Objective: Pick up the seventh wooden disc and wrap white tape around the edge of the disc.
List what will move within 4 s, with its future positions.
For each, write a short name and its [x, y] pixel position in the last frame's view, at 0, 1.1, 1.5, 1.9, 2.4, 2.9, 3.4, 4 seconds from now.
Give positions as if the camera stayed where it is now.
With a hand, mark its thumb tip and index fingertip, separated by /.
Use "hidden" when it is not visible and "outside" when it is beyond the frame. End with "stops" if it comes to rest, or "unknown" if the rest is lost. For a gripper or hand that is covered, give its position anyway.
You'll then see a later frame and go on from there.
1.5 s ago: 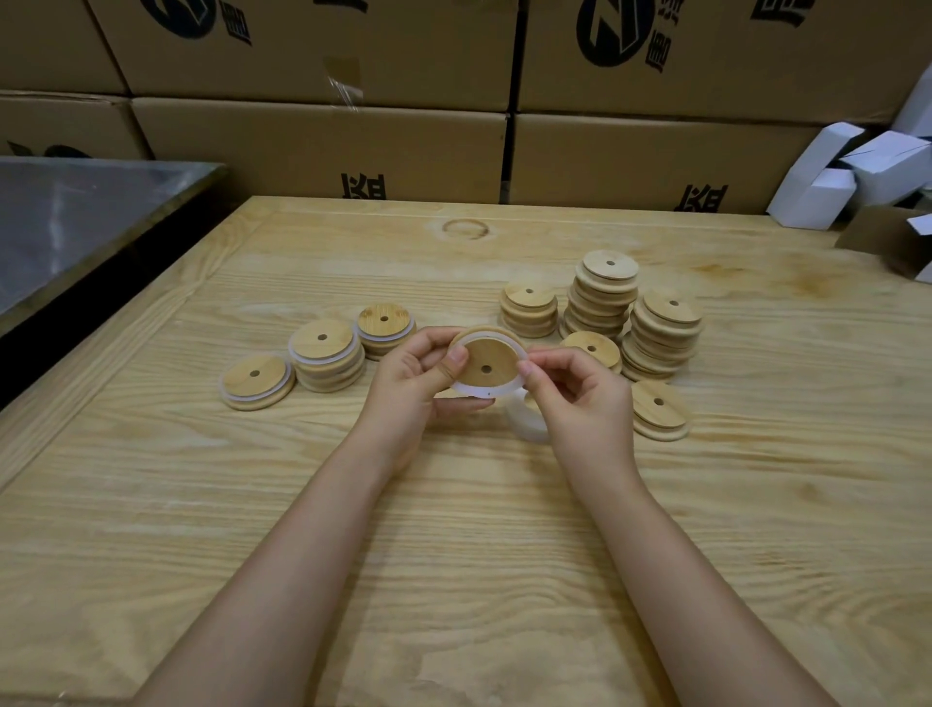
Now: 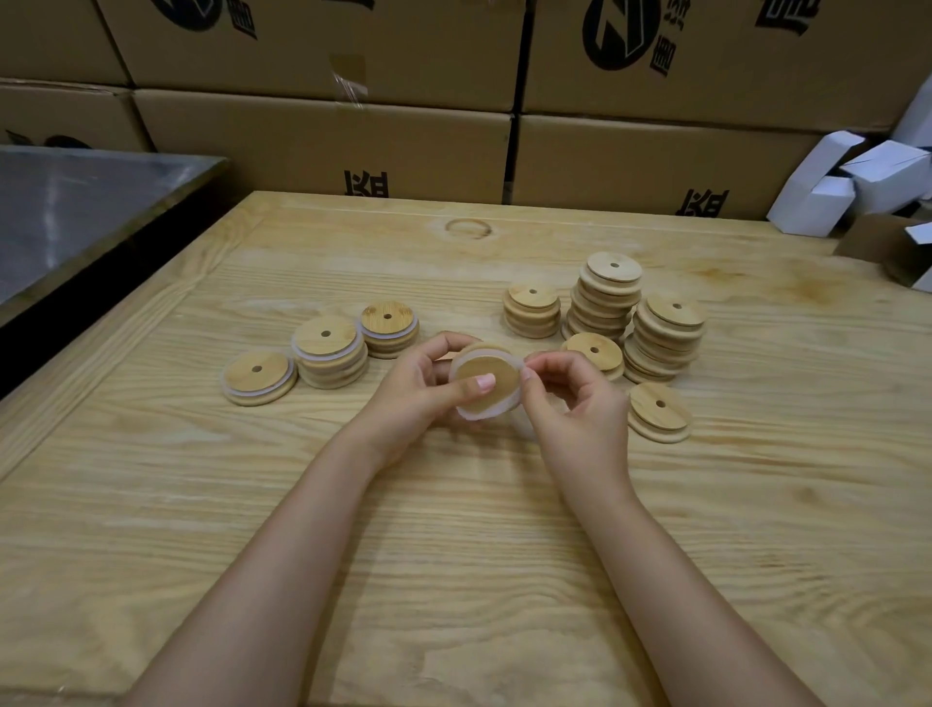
round wooden disc with center hole: [485, 382] [477, 385] [484, 395] [483, 386] [479, 399] [477, 388] [475, 385] [455, 388]
translucent white ring: [485, 383] [477, 388] [484, 397] [483, 387] [479, 400] [477, 388] [475, 385] [455, 393]
left hand: [491, 381]/[490, 354] [489, 364]/[479, 353] [486, 374]/[476, 359] [475, 374]/[473, 352] [482, 384]/[492, 364] [470, 372]/[473, 352] [466, 369]/[470, 350] [457, 360]/[479, 363]
right hand: [522, 373]/[522, 369] [507, 371]/[508, 373] [510, 377]/[511, 372] [515, 374]/[511, 370] [508, 381]/[504, 377] [513, 377]/[509, 376] [510, 376]/[505, 375] [502, 380]/[501, 380]

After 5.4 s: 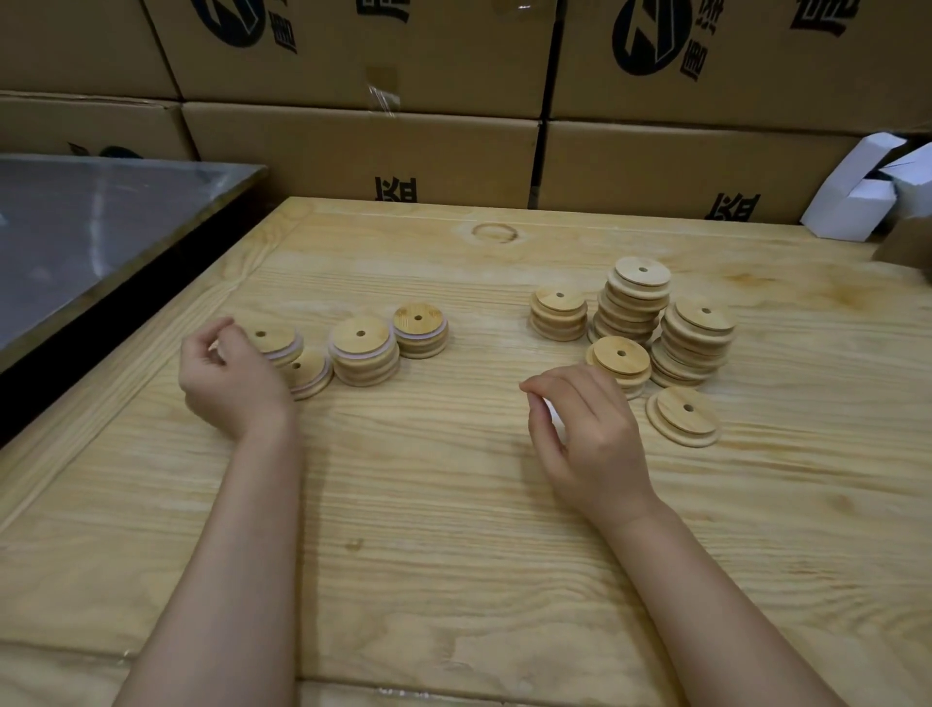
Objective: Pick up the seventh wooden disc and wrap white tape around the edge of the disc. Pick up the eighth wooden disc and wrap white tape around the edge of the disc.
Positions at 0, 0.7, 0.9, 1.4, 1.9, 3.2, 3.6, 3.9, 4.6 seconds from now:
round wooden disc with center hole: [268, 341] [302, 355] stops
translucent white ring: [271, 347] [283, 354] [287, 356] [297, 362] stops
round wooden disc with center hole: [684, 415] [676, 408] [674, 406] [669, 403] [627, 368] [513, 374] [500, 357] [517, 367] [539, 381]
translucent white ring: hidden [574, 399] [574, 399] [574, 399] [574, 399] [571, 403] [564, 398] [532, 396] [537, 383]
left hand: [226, 333]/[231, 315] [263, 350]/[260, 343] [240, 323]/[225, 307] [452, 352]/[466, 355] [473, 358]/[495, 356] [503, 363]/[511, 352] [494, 353]/[495, 321] [515, 372]/[516, 332] [522, 368]/[515, 366]
right hand: [541, 388]/[530, 385] [628, 366]/[618, 361] [660, 386]/[681, 364] [647, 402]/[689, 390] [591, 369]/[630, 350] [591, 378]/[598, 378] [589, 366]/[583, 372] [559, 375]/[555, 378] [561, 365]/[559, 360]

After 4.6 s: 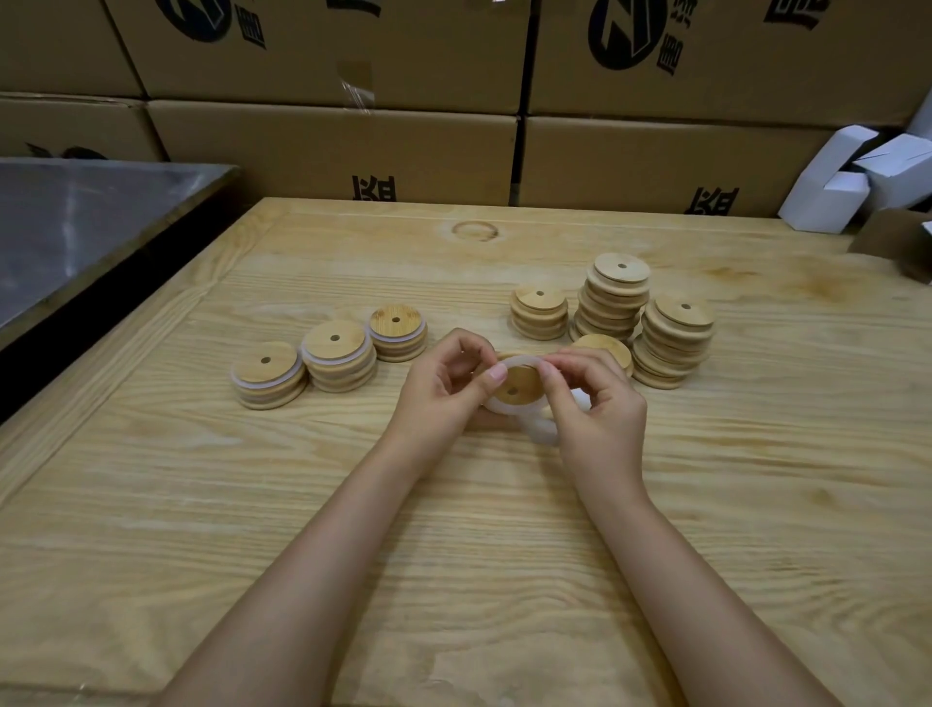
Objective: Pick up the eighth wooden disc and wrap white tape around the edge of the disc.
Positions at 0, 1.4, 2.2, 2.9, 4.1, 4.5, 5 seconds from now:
round wooden disc with center hole: [517, 383] [496, 373] [496, 369] [488, 367] [495, 387] [489, 385] [492, 395]
translucent white ring: [517, 385] [496, 374] [496, 371] [487, 367] [495, 389] [490, 387] [493, 395]
left hand: [500, 370]/[493, 369] [469, 354]/[465, 358] [466, 349]/[463, 351] [467, 353]/[473, 350] [483, 369]/[478, 357] [480, 366]/[477, 356] [488, 380]/[483, 367]
right hand: [540, 366]/[537, 361] [530, 370]/[532, 371] [529, 372]/[529, 366] [525, 371]/[527, 371] [528, 372]/[524, 370] [522, 371]/[518, 366] [513, 380]/[517, 375]

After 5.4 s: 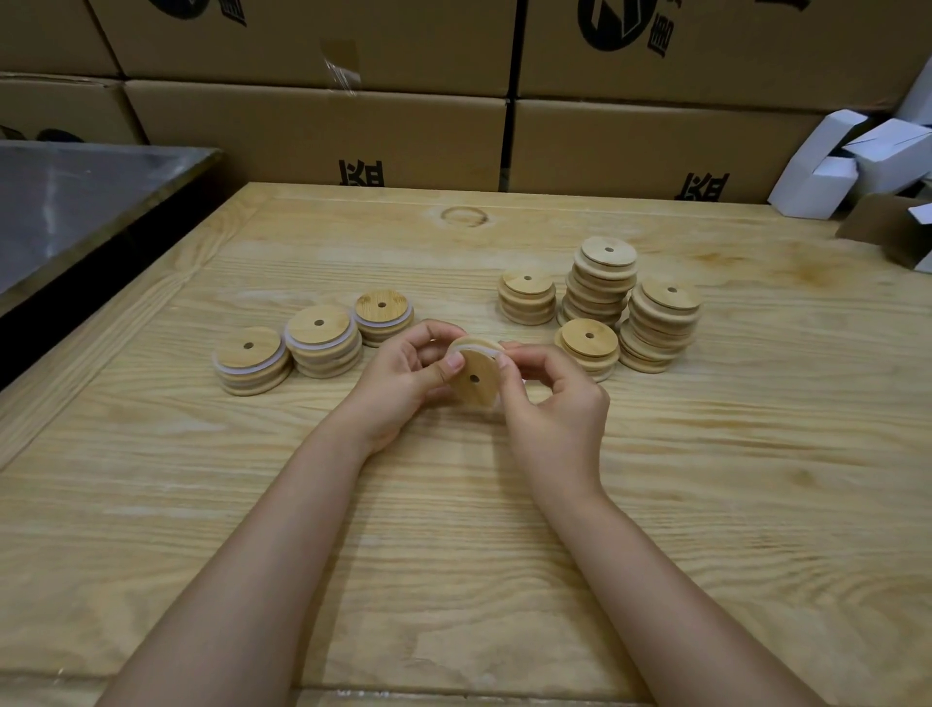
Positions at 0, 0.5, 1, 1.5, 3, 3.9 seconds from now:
round wooden disc with center hole: [475, 375] [475, 366] [470, 369] [460, 361] [446, 372] [436, 363]
translucent white ring: [475, 376] [475, 368] [470, 370] [462, 361] [446, 376] [436, 366]
left hand: [461, 359]/[465, 341] [457, 359]/[458, 341] [452, 358]/[454, 340] [441, 347]/[451, 329] stops
right hand: [503, 359]/[499, 354] [500, 362]/[504, 355] [503, 361]/[498, 358] [489, 361]/[495, 358] [498, 364]/[494, 371] [487, 375]/[476, 341]

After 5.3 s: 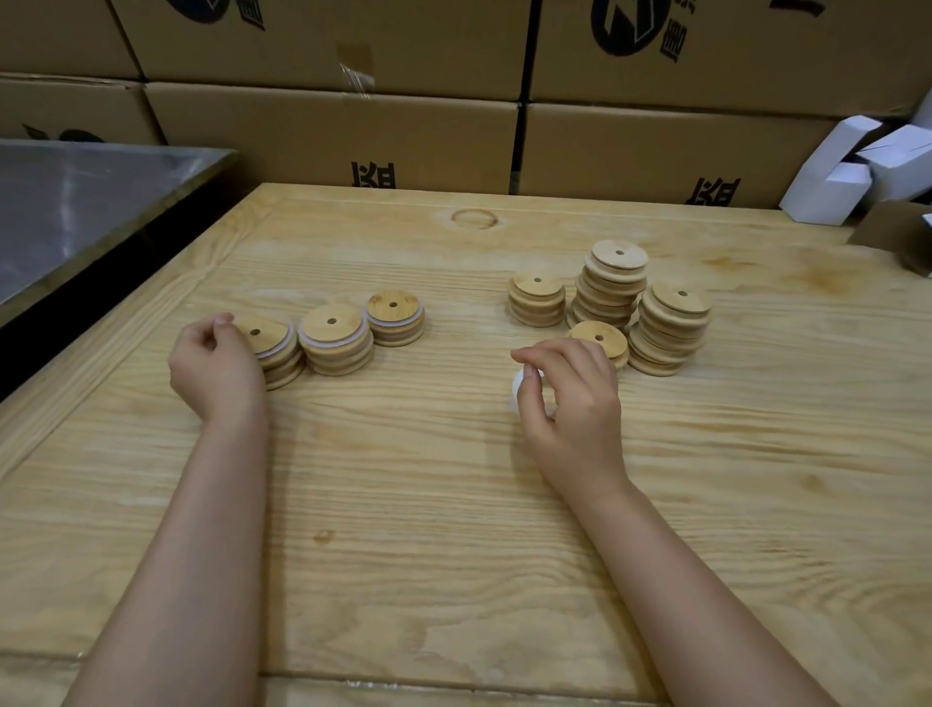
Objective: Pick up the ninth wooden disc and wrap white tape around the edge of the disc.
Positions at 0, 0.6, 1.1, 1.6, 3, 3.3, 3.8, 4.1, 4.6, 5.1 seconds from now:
round wooden disc with center hole: [599, 341] [599, 341] [595, 354] [602, 337] [455, 309] [450, 313] [450, 315] [452, 319] [454, 320] [459, 323]
translucent white ring: hidden [547, 388] [547, 388] [547, 388] [553, 369] [550, 378] [548, 376] [551, 385] [549, 388] [559, 362]
left hand: [216, 326]/[223, 313] [422, 323]/[426, 308] [430, 347]/[441, 338] [429, 344]/[445, 339] [443, 319]/[451, 313] [438, 317]/[446, 318] [439, 319]/[448, 318] [442, 320]/[448, 322] [444, 323]/[452, 321] [449, 327]/[457, 325]
right hand: [536, 364]/[518, 355] [589, 355]/[613, 315] [571, 358]/[603, 348] [573, 349]/[599, 335] [566, 339]/[571, 372] [579, 348]/[579, 382] [575, 361]/[580, 376] [574, 363]/[584, 365] [576, 367]/[589, 366] [582, 346]/[581, 331]

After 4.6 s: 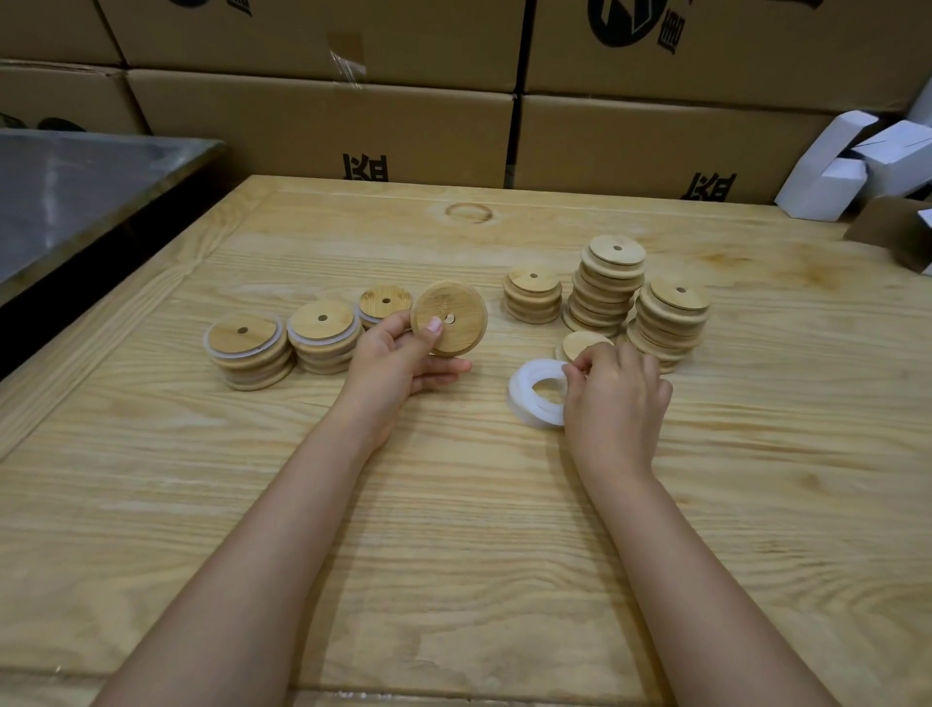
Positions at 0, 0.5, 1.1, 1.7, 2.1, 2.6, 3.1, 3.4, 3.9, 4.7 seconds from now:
round wooden disc with center hole: [449, 318] [453, 321] [493, 355] [504, 358] [503, 366] [498, 362] [497, 363] [499, 364] [499, 356] [493, 353]
translucent white ring: [545, 386] [556, 360] [492, 377] [503, 361] [504, 366] [497, 362] [498, 363] [499, 362] [499, 356] [491, 361]
left hand: [438, 320]/[446, 318] [443, 324]/[451, 322] [481, 353]/[496, 321] [478, 344]/[470, 346] [489, 355]/[476, 353] [470, 343]/[468, 346] [464, 343]/[462, 349] [460, 340]/[460, 348] [467, 345]/[461, 347] [458, 338]/[460, 337]
right hand: [572, 365]/[585, 364] [580, 344]/[578, 329] [505, 357]/[506, 353] [531, 342]/[527, 336] [526, 346]/[523, 345] [519, 347]/[519, 347] [523, 343]/[523, 339] [529, 338]/[529, 340] [528, 340]/[528, 334] [525, 346]/[522, 338]

